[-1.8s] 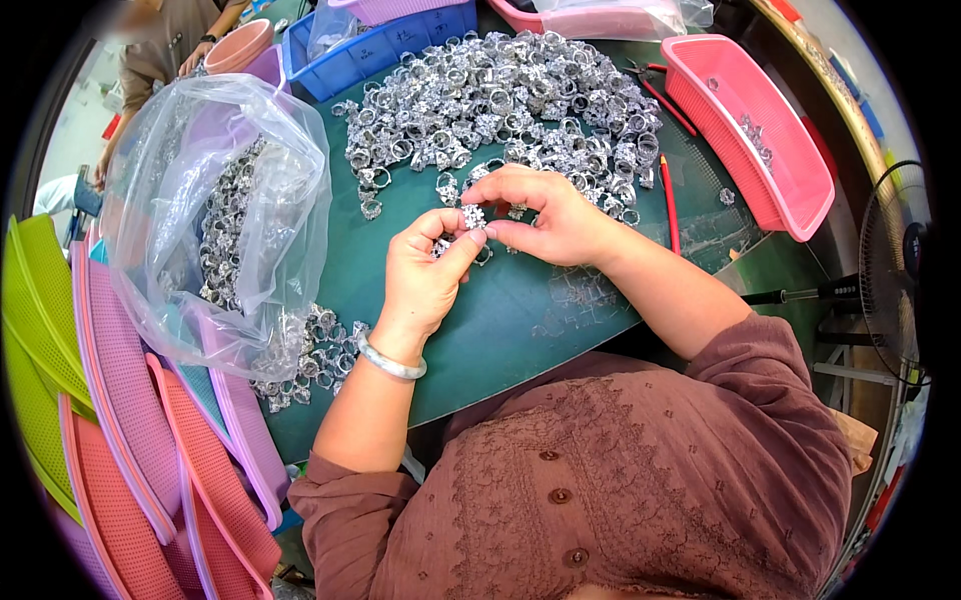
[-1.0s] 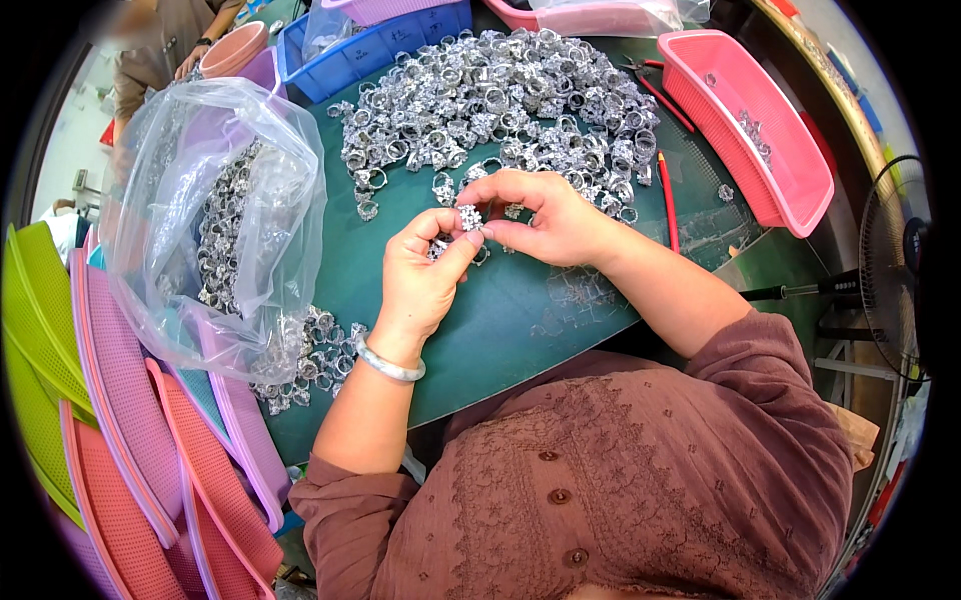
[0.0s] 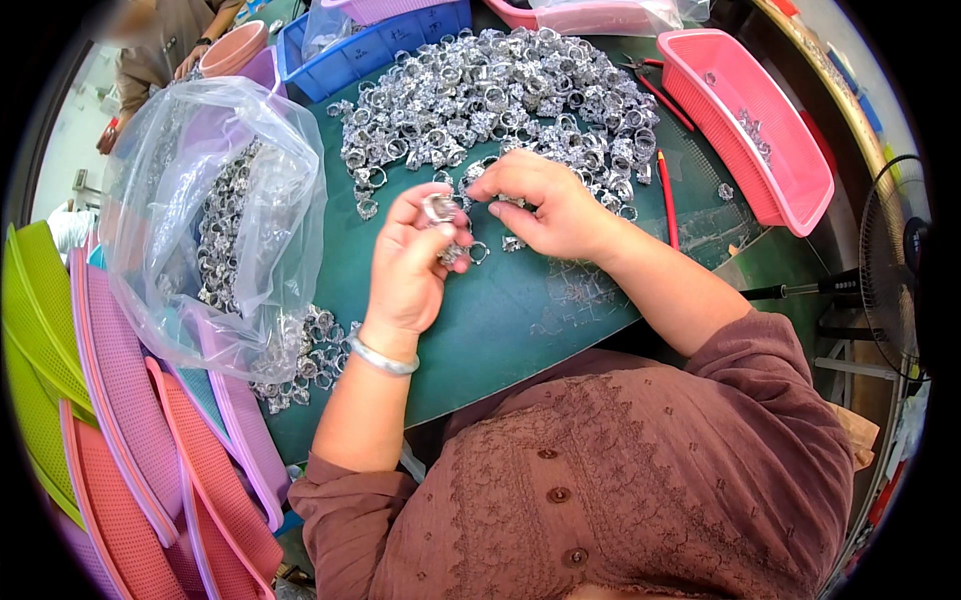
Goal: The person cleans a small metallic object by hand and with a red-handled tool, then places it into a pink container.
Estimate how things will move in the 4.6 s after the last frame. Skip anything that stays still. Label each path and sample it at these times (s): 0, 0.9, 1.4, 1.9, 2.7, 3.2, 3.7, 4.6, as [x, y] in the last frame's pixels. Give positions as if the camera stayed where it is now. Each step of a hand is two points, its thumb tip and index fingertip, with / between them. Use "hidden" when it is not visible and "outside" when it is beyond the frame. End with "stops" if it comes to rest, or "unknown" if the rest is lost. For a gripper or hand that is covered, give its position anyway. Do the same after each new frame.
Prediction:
silver ornate ring: [451, 255] [451, 260] hidden hidden [452, 259] [444, 261] [451, 266] [338, 218]
silver ornate ring: hidden [468, 211] [469, 211] [470, 211] [470, 210] [470, 211] [468, 212] [364, 176]
left hand: [451, 225]/[444, 189] [457, 223]/[464, 211] [460, 225]/[466, 215] [460, 226]/[466, 215] [455, 223]/[464, 214] [431, 204]/[457, 226] [445, 207]/[472, 235] [376, 196]/[354, 165]
right hand: [497, 217]/[481, 199] [483, 224]/[470, 198] [483, 221]/[468, 198] [484, 225]/[468, 197] [485, 225]/[466, 188] [485, 224]/[466, 187] [486, 227]/[464, 189] [500, 192]/[482, 163]

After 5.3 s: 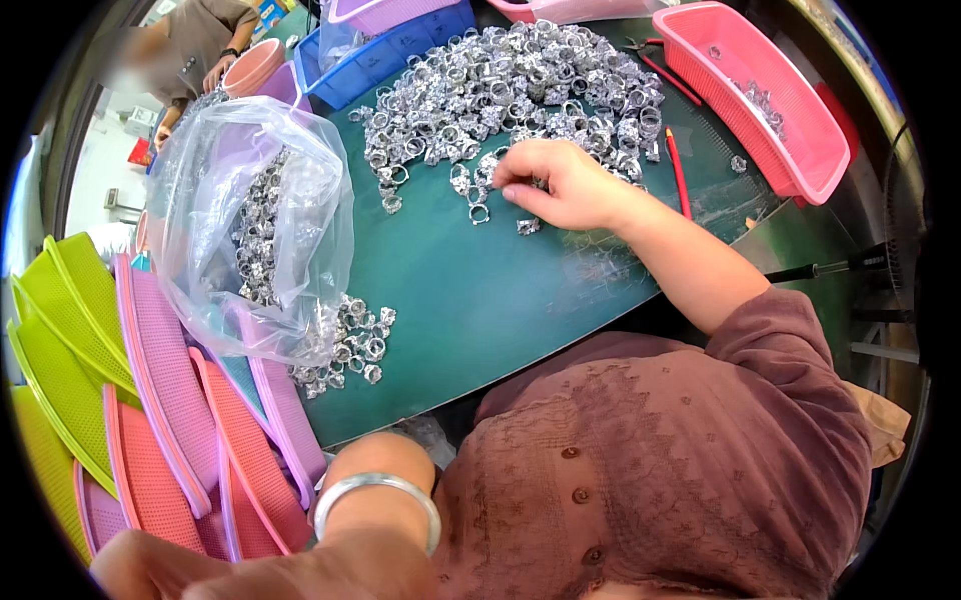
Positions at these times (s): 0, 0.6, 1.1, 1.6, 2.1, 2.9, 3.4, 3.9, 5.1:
silver ornate ring: [527, 226] [508, 224] [490, 222] [492, 191] [481, 199] [482, 204] [480, 203] [482, 206] [484, 219]
right hand: [512, 197]/[504, 185] [530, 236]/[537, 231] [500, 237]/[499, 228] [501, 209]/[487, 207] [498, 211]/[483, 207] [497, 219]/[488, 212] [497, 219]/[489, 214] [497, 220]/[495, 209] [500, 232]/[474, 203]

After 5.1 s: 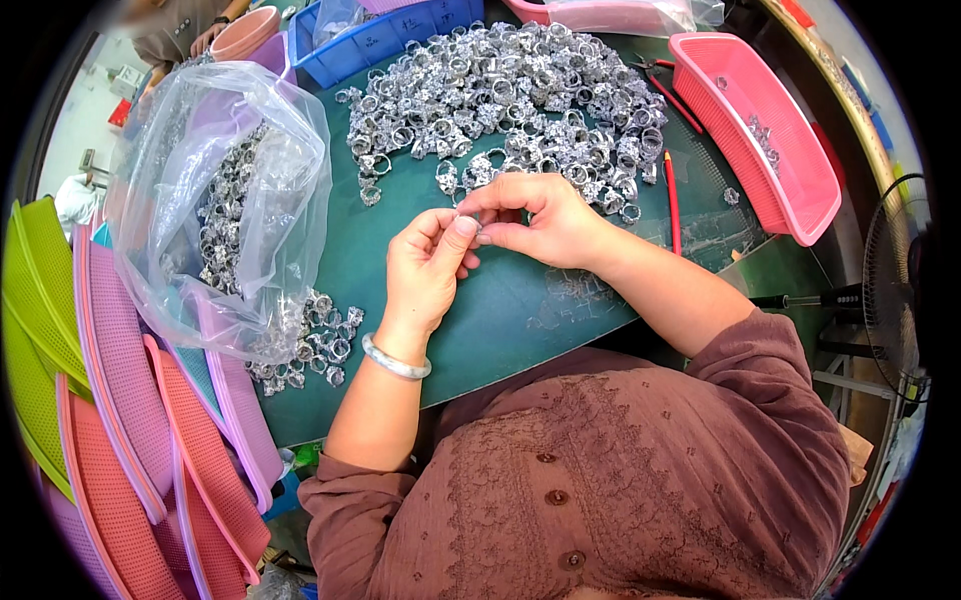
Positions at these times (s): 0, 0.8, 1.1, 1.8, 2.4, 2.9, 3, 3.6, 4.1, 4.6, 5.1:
silver ornate ring: [471, 223] hidden hidden [427, 238] [427, 245] [430, 240] [430, 239] [434, 233] [432, 242] stops
silver ornate ring: hidden [463, 217] [461, 219] [464, 220] [462, 219] [367, 302] stops
silver ornate ring: hidden hidden hidden hidden hidden [491, 229] [490, 229] [476, 200] [472, 210] stops
left hand: [467, 225]/[472, 219] [430, 221]/[423, 197] [461, 226]/[451, 215] [459, 218]/[452, 208] [457, 229]/[456, 229] [375, 296]/[356, 304] [398, 280]/[381, 282] [475, 217]/[468, 190] [467, 224]/[459, 206] [464, 227]/[463, 220] [463, 226]/[463, 221]
right hand: [487, 238]/[463, 205] [488, 227]/[472, 216] [488, 228]/[477, 215] [479, 233]/[466, 209] [486, 227]/[466, 200] [505, 234]/[499, 221] [504, 233]/[498, 222] [494, 219]/[487, 207] stops

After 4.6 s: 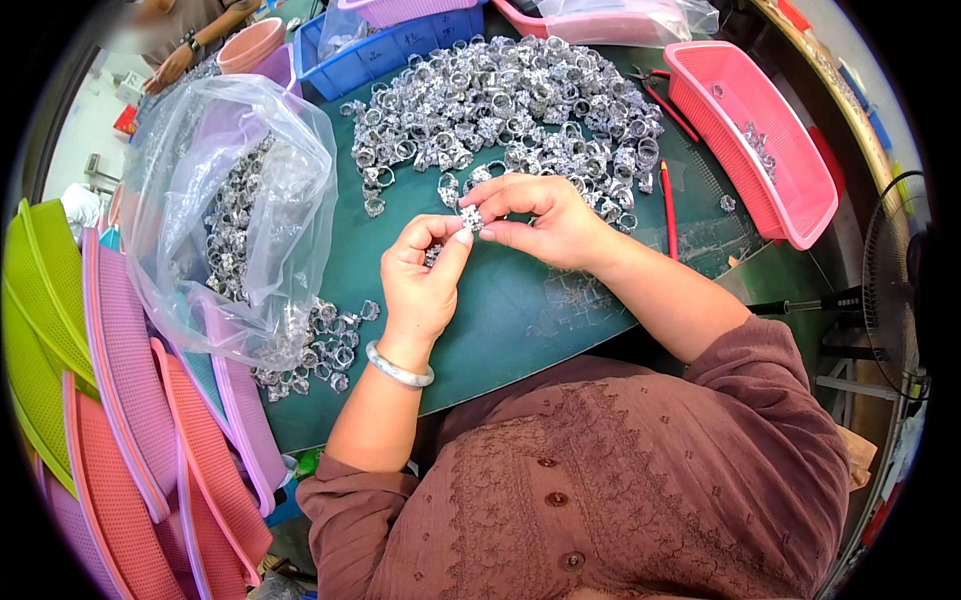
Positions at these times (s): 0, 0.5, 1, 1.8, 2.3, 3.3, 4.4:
silver ornate ring: [471, 219] [471, 218] [471, 219] [465, 224] [443, 231] hidden hidden
left hand: [465, 237]/[464, 231] [464, 236]/[464, 231] [464, 237]/[467, 231] [470, 234]/[474, 223] [455, 241]/[447, 212] [469, 241]/[467, 232] [467, 241]/[467, 230]
right hand: [490, 235]/[484, 225] [489, 233]/[485, 225] [487, 231]/[481, 225] [490, 236]/[480, 228] [501, 195]/[491, 177] [491, 238]/[472, 209] [490, 233]/[471, 209]

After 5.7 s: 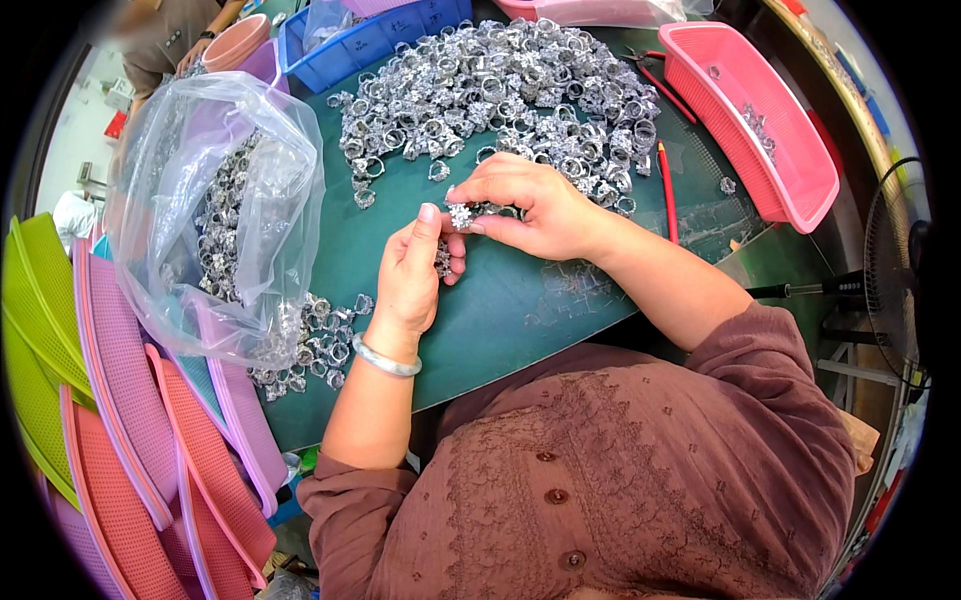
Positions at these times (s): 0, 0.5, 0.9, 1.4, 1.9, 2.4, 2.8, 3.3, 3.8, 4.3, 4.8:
silver ornate ring: [459, 216] [455, 212] [429, 223] hidden hidden hidden hidden hidden hidden hidden hidden
left hand: [423, 204]/[463, 229] [470, 230]/[457, 201] [438, 225]/[431, 199] [438, 216]/[452, 203] [430, 208]/[451, 196] [455, 221]/[463, 221] [467, 226]/[462, 214] [461, 225]/[462, 221] stops
right hand: [480, 227]/[462, 202] [488, 213]/[460, 186] [499, 189]/[479, 176] [509, 203]/[492, 194] [496, 192]/[492, 185] [485, 217]/[463, 190] [486, 195]/[468, 170] [479, 210]/[462, 192] [477, 222]/[463, 196] stops

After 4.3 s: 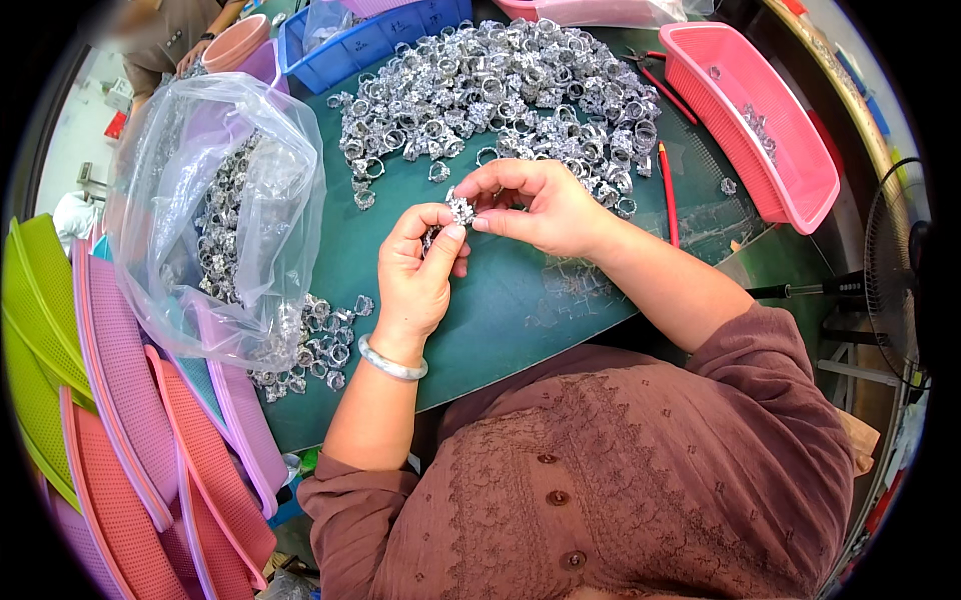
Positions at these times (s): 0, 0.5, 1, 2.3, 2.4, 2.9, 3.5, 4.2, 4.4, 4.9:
silver ornate ring: [461, 211] [461, 212] [461, 211] [448, 216] [423, 220] hidden hidden hidden hidden hidden
silver ornate ring: hidden hidden hidden hidden hidden [470, 194] [460, 206] [462, 206] [461, 209] [469, 214]
right hand: [479, 224]/[462, 198] [477, 224]/[461, 198] [476, 222]/[462, 201] [500, 186]/[480, 170] [498, 193]/[482, 181] [488, 214]/[483, 209] [478, 216]/[474, 212] [477, 222]/[478, 213] [488, 215]/[486, 204] [698, 205]/[677, 187]

